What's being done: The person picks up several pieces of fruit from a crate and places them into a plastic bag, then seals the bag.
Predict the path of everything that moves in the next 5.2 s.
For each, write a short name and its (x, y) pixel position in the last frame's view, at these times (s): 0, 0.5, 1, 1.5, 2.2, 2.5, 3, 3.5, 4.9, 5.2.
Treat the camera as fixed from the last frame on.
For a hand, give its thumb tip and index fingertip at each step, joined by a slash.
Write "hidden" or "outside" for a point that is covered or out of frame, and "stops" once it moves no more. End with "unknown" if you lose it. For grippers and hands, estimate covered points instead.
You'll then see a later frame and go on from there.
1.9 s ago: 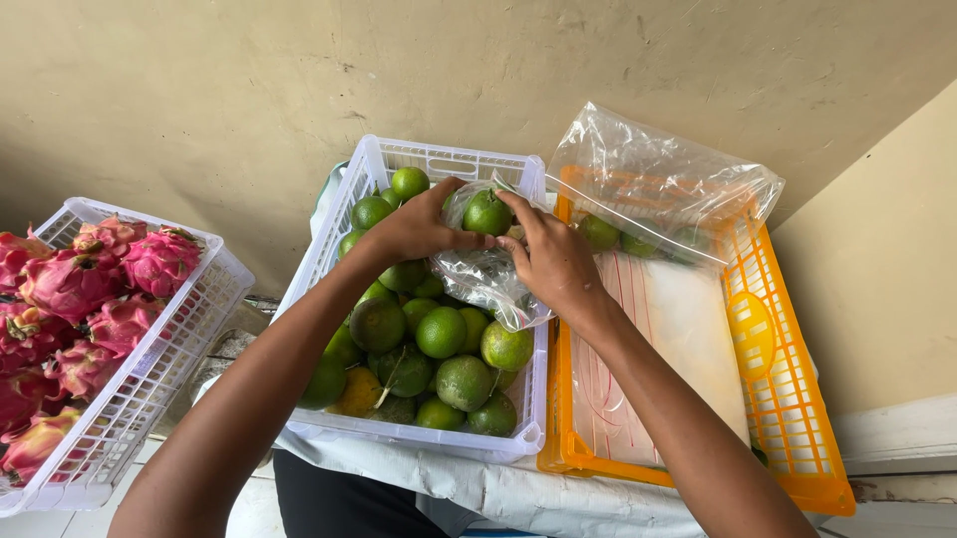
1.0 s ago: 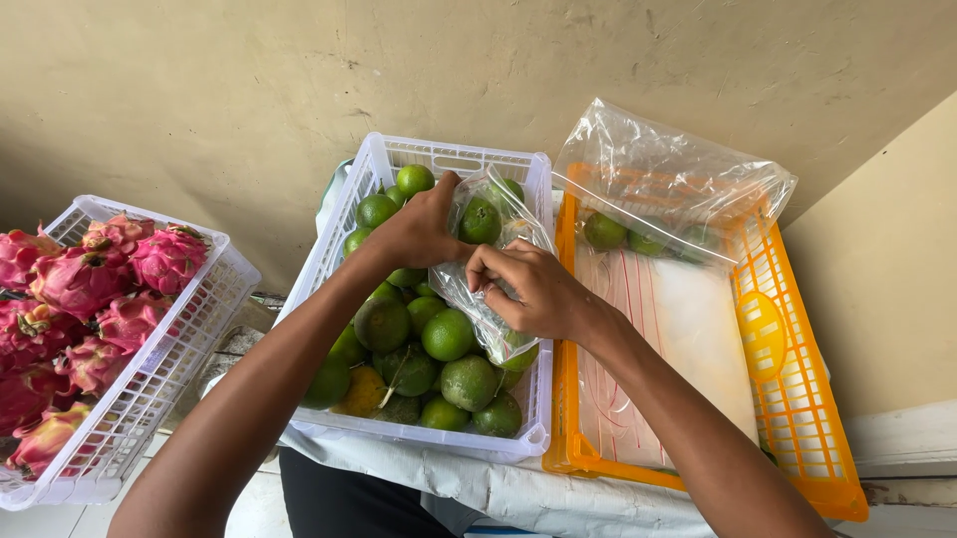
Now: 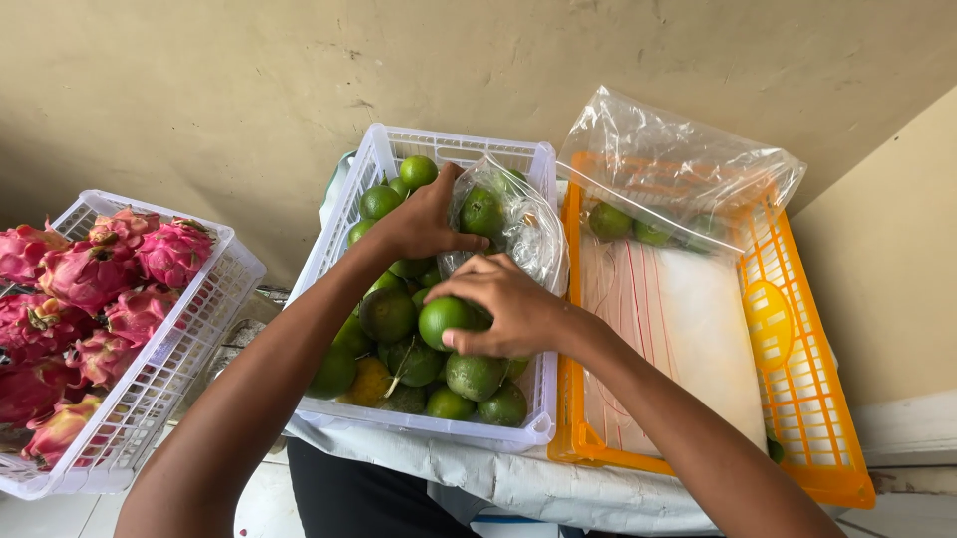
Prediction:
clear zip plastic bag: (516, 227) (494, 278) (495, 285) (492, 282) (491, 276) (495, 284) (497, 273) (511, 243) (485, 285) (500, 245)
green citrus fruit: (447, 321) (516, 212) (499, 213) (483, 250) (492, 265) (489, 258) (495, 265) (492, 262) hidden hidden
dark green citrus fruit: (387, 314) (387, 314) (387, 314) (387, 314) (387, 314) (387, 314) (387, 314) (387, 314) (496, 263) (468, 290)
right hand: (452, 336)/(437, 300) (538, 200)/(505, 173) (495, 225)/(494, 180) (486, 275)/(482, 219) (480, 228)/(492, 241) (485, 273)/(481, 234) (492, 255)/(497, 232) (414, 327)/(381, 324) (504, 298)/(485, 240) (467, 318)/(468, 264)

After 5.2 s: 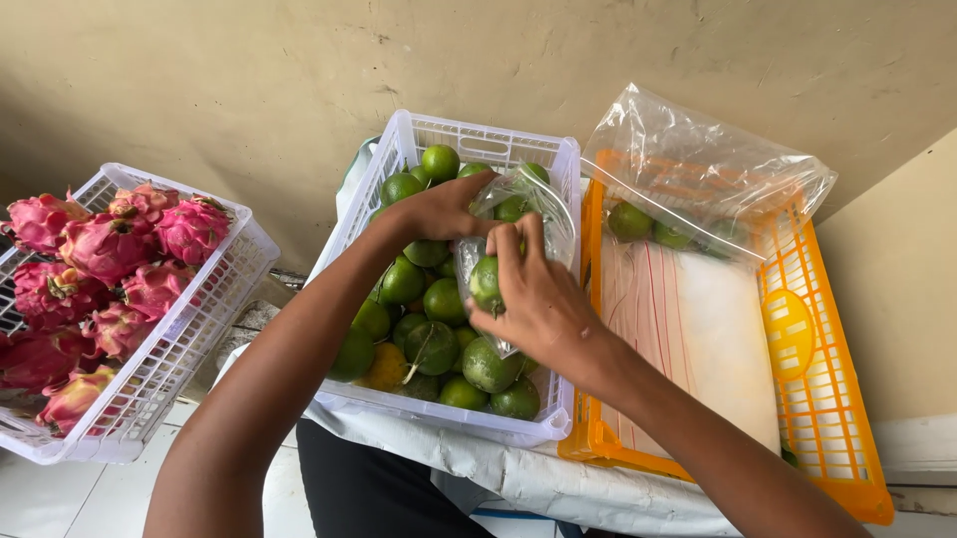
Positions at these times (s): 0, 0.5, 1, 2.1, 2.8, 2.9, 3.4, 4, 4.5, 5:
clear zip plastic bag: (523, 239) (518, 254) (516, 259) (513, 251) (521, 241) (524, 245) (521, 251) stops
dark green citrus fruit: (490, 282) (501, 277) (516, 284) (493, 287) stops
left hand: (508, 228)/(500, 187) (509, 227)/(501, 193) (510, 255)/(503, 195) (504, 244)/(507, 181) (503, 248)/(503, 183) (505, 249)/(503, 182) (507, 253)/(503, 185) stops
right hand: (488, 310)/(493, 257) (470, 287)/(516, 245) (514, 315)/(526, 251) (499, 319)/(496, 256) (479, 326)/(461, 294) (455, 349)/(431, 337) (444, 365)/(415, 350) (449, 363)/(427, 346) (449, 390)/(423, 342) (443, 388)/(417, 348)

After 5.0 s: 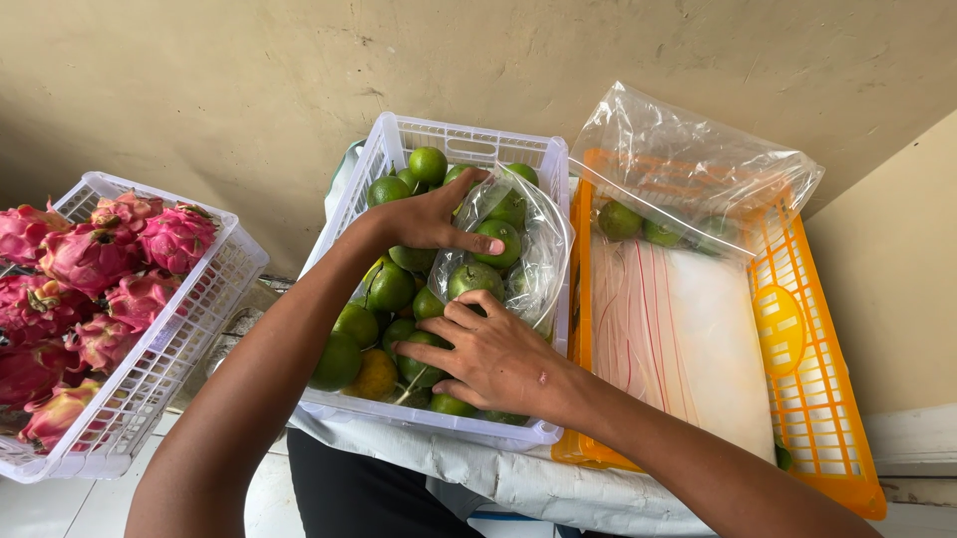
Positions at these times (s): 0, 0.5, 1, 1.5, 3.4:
clear zip plastic bag: (508, 251) (501, 237) (505, 270) (515, 282) (585, 114)
green citrus fruit: (505, 209) (506, 206) (511, 216) (526, 229) (613, 234)
green citrus fruit: (496, 242) (495, 230) (501, 247) (504, 262) (540, 261)
left hand: (501, 250)/(492, 182) (496, 249)/(493, 182) (503, 257)/(518, 182) (518, 241)/(507, 176) (274, 71)/(403, 115)
right hand: (433, 391)/(405, 351) (457, 304)/(452, 259) (550, 218)/(558, 178) (566, 194)/(558, 182) outside

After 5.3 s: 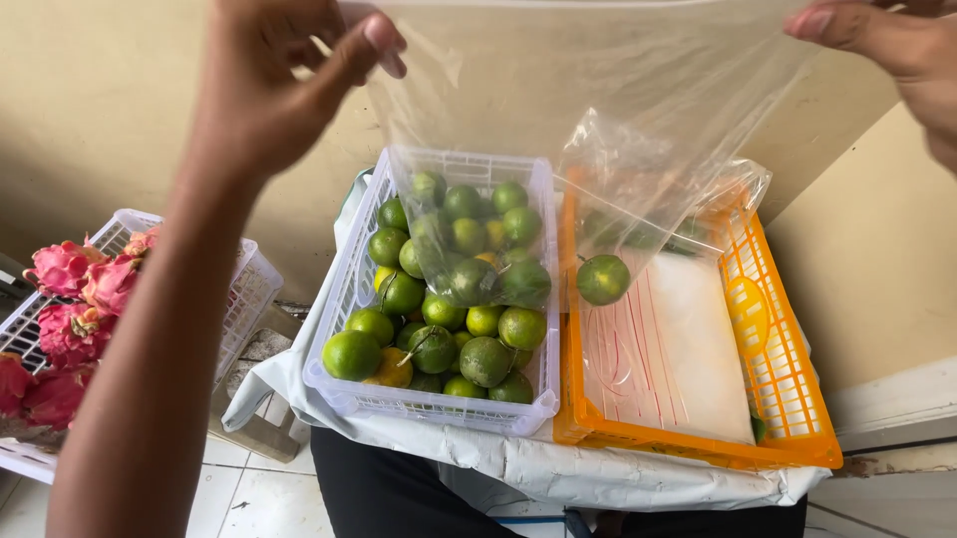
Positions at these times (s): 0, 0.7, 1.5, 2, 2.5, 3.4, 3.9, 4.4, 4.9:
clear zip plastic bag: (568, 134) (585, 155) (580, 170) (584, 235) (567, 237) (556, 245) (552, 245) stops
green citrus fruit: (603, 278) (606, 282) (610, 293) (611, 293) (622, 286) (611, 289) stops
green citrus fruit: (523, 281) (520, 275) (528, 279) (539, 278) (548, 253) (536, 254) stops
dark green citrus fruit: (468, 282) (470, 273) (481, 273) (494, 266) (507, 258) (509, 266) stops
left hand: (393, 27)/(398, 59) (496, 236)/(486, 156) (509, 169)/(524, 180) (533, 232)/(531, 249) (553, 181)/(555, 152) (558, 179)/(557, 175) (555, 183)/(553, 180) (553, 180)/(552, 176) (554, 181)/(556, 172)
right hand: (800, 17)/(823, 4) (790, 10)/(794, 31) (614, 182)/(614, 166) (628, 124)/(607, 82) (584, 153)/(589, 140) (568, 183)/(567, 180) stops

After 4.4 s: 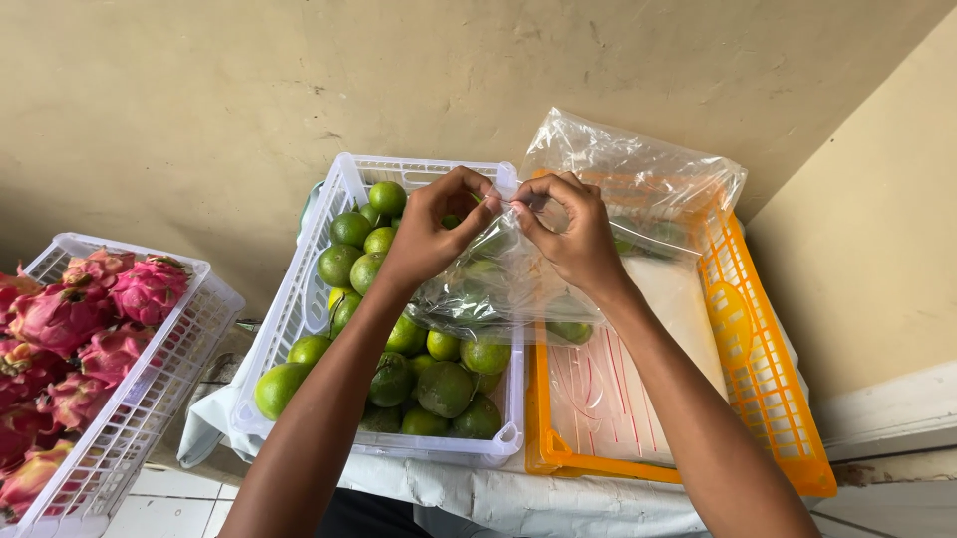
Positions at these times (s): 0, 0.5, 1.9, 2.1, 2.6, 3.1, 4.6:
left hand: (500, 203)/(499, 198) (501, 204)/(503, 194) (492, 218)/(489, 202) (492, 219)/(489, 205) (494, 214)/(495, 202) (494, 224)/(489, 189) (502, 225)/(502, 210)

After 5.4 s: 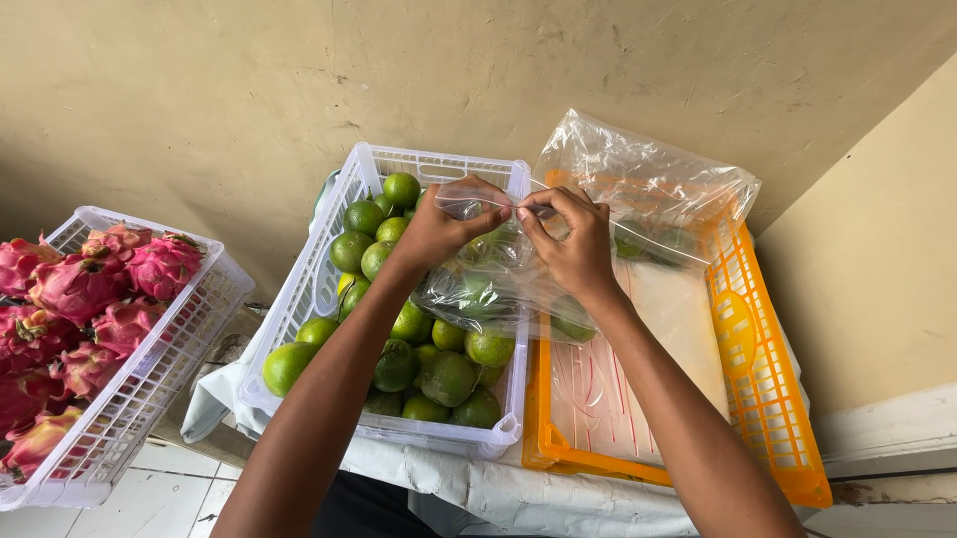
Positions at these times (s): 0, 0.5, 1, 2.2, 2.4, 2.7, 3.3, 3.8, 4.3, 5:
left hand: (515, 215)/(514, 202) (513, 212)/(515, 196) (509, 212)/(512, 199) (507, 211)/(501, 213) (505, 212)/(500, 214) (498, 198)/(488, 206) (499, 215)/(501, 200) (505, 215)/(505, 211) (505, 216)/(502, 218) (498, 205)/(491, 201)

